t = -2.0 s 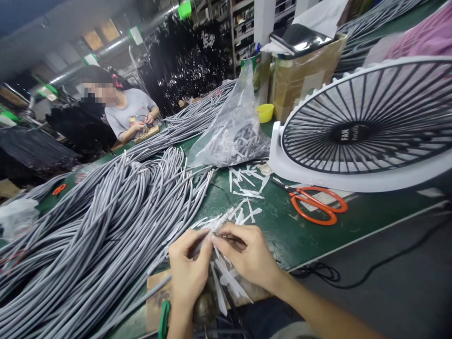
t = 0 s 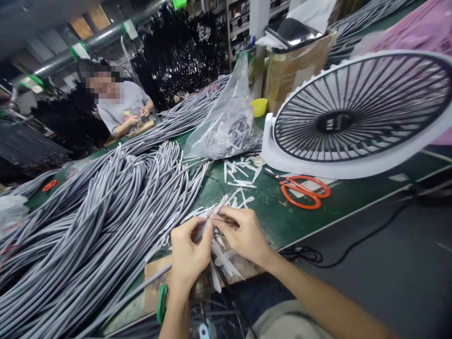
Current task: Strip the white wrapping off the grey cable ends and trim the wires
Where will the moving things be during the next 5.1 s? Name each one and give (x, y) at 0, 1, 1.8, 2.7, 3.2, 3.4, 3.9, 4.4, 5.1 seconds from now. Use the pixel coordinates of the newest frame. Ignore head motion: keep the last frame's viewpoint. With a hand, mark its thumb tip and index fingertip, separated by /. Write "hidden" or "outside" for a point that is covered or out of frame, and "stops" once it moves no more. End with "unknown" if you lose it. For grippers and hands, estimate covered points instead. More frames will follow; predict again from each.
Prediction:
thin dark metal pick: (227, 221) (236, 226) (235, 228) (232, 225) (232, 226) (234, 228) (233, 223) (234, 232) (234, 217)
left hand: (209, 223)/(215, 224) (208, 225)/(211, 222) (205, 223)/(209, 218) (208, 224)/(212, 222) (210, 225)/(213, 223) (209, 224)/(214, 224) (209, 225)/(212, 223) (202, 217)/(207, 220) (202, 221)/(208, 227)
right hand: (212, 216)/(213, 229) (220, 216)/(216, 224) (219, 216)/(217, 226) (218, 215)/(218, 227) (219, 217)/(219, 229) (220, 222)/(218, 236) (215, 219)/(218, 214) (221, 221)/(221, 233) (231, 207)/(227, 215)

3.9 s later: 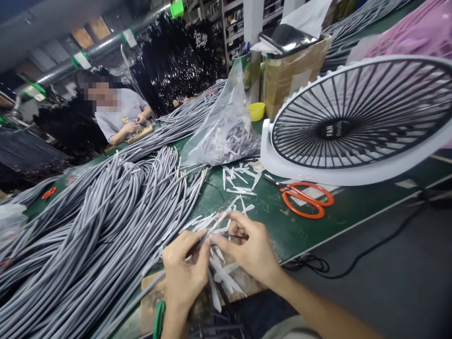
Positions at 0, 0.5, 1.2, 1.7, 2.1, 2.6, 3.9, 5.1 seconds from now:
grey cable with white-wrapped end: (196, 245) (190, 239) (188, 250) (186, 243) (188, 244) stops
thin dark metal pick: (232, 236) (233, 246) (233, 229) (235, 271) (233, 238) (228, 235) stops
left hand: (207, 238)/(210, 236) (199, 230)/(205, 232) (199, 235)/(206, 240) (197, 233)/(203, 236) (196, 234)/(203, 235) (201, 235)/(208, 239) (198, 236)/(201, 235) (198, 237)/(202, 233)
right hand: (213, 232)/(216, 226) (220, 234)/(220, 247) (229, 218)/(226, 226) (216, 260)/(214, 268) (217, 228)/(217, 238) (209, 231)/(209, 242) (215, 226)/(211, 233) (215, 228)/(213, 237)

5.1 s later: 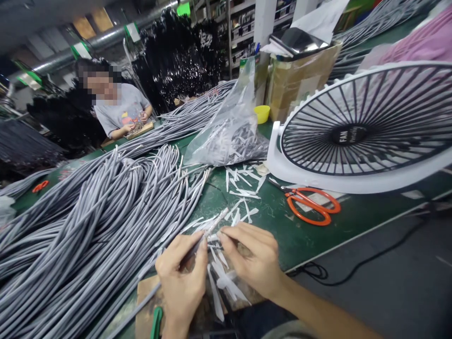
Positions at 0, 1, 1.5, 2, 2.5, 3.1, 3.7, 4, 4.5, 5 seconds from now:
thin dark metal pick: (236, 243) (238, 242) (232, 243) (245, 234) (233, 244) (230, 252) (227, 263) (233, 251) (231, 246) (237, 246)
left hand: (202, 241)/(206, 236) (197, 235)/(200, 231) (200, 238)/(205, 232) (195, 235)/(197, 231) (199, 238)/(203, 234) (206, 237)/(209, 238) (203, 239)/(206, 243) (197, 239)/(199, 234) (201, 239)/(205, 234) (196, 232)/(198, 229)
right hand: (222, 232)/(219, 241) (223, 228)/(217, 237) (214, 233)/(210, 242) (231, 225)/(223, 232) (217, 234)/(211, 245) (213, 240)/(209, 252) (211, 252)/(204, 258) (217, 236)/(213, 245) (216, 232)/(212, 243) (221, 236)/(216, 246)

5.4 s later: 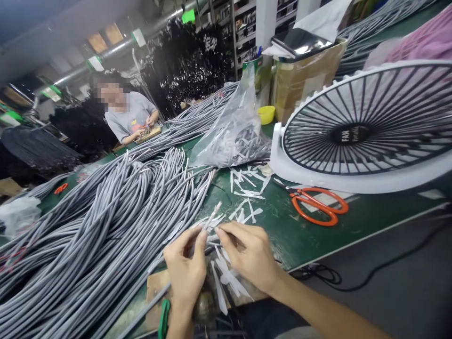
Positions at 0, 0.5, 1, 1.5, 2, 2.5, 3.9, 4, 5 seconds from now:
grey cable with white-wrapped end: (192, 243) (198, 246) (193, 240) (194, 247) (199, 243) (195, 243) (203, 250) (204, 250) (195, 245)
thin dark metal pick: (232, 237) (235, 239) (240, 243) (232, 244) (234, 269) (236, 240) (238, 238) (240, 238) (235, 253)
left hand: (204, 232)/(206, 230) (209, 235)/(211, 234) (202, 229)/(203, 227) (200, 236)/(205, 240) (207, 233)/(210, 239) (204, 234)/(209, 236) (212, 241)/(218, 241) (214, 242)/(220, 243) (209, 230)/(206, 250)
right hand: (220, 228)/(216, 238) (221, 226)/(217, 237) (229, 238)/(221, 245) (219, 230)/(216, 236) (223, 252)/(218, 261) (221, 231)/(218, 240) (226, 231)/(231, 250) (228, 231)/(232, 250) (218, 244)/(218, 254)

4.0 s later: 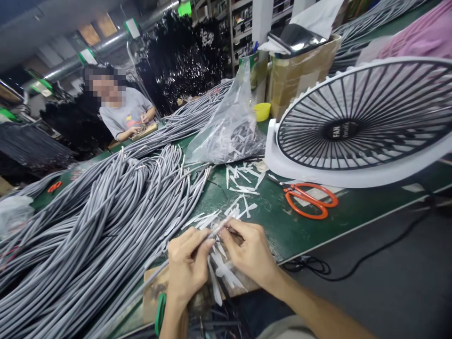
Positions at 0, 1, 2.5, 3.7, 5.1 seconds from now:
grey cable with white-wrapped end: (199, 245) (190, 240) (181, 238) (193, 243) (190, 243)
thin dark metal pick: (234, 232) (229, 247) (224, 234) (238, 239) (233, 213)
left hand: (209, 237)/(215, 237) (204, 225)/(202, 244) (192, 223)/(199, 229) (183, 215)/(185, 231) (200, 230)/(203, 240)
right hand: (222, 226)/(227, 244) (213, 238)/(213, 248) (200, 234)/(205, 237) (216, 231)/(217, 234) (221, 207)/(224, 213)

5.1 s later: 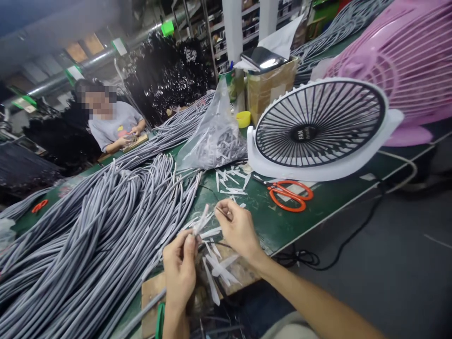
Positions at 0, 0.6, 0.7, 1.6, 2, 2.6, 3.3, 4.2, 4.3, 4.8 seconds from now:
grey cable with white-wrapped end: (186, 246) (180, 246) (180, 246) (187, 244) (189, 243) (188, 255) (178, 237) (176, 253) (179, 251) (177, 257)
thin dark metal pick: (224, 214) (223, 237) (221, 237) (217, 232) (222, 228) (235, 216) (212, 231) (222, 227) (223, 224) (219, 245)
left hand: (194, 232)/(198, 242) (192, 235)/(194, 234) (191, 235)/(194, 234) (195, 237)/(195, 230) (198, 236)/(201, 230) (202, 245)/(207, 266) (186, 232)/(183, 225) (153, 233)/(166, 246) (171, 234)/(176, 237) (191, 244)/(192, 245)
right hand: (213, 209)/(216, 214) (213, 227)/(211, 236) (211, 228)/(211, 237) (206, 225)/(209, 238) (208, 222)/(206, 232) (227, 200)/(225, 208) (192, 234)/(192, 220) (200, 232)/(209, 223) (205, 224)/(211, 217) (208, 238)/(208, 247)

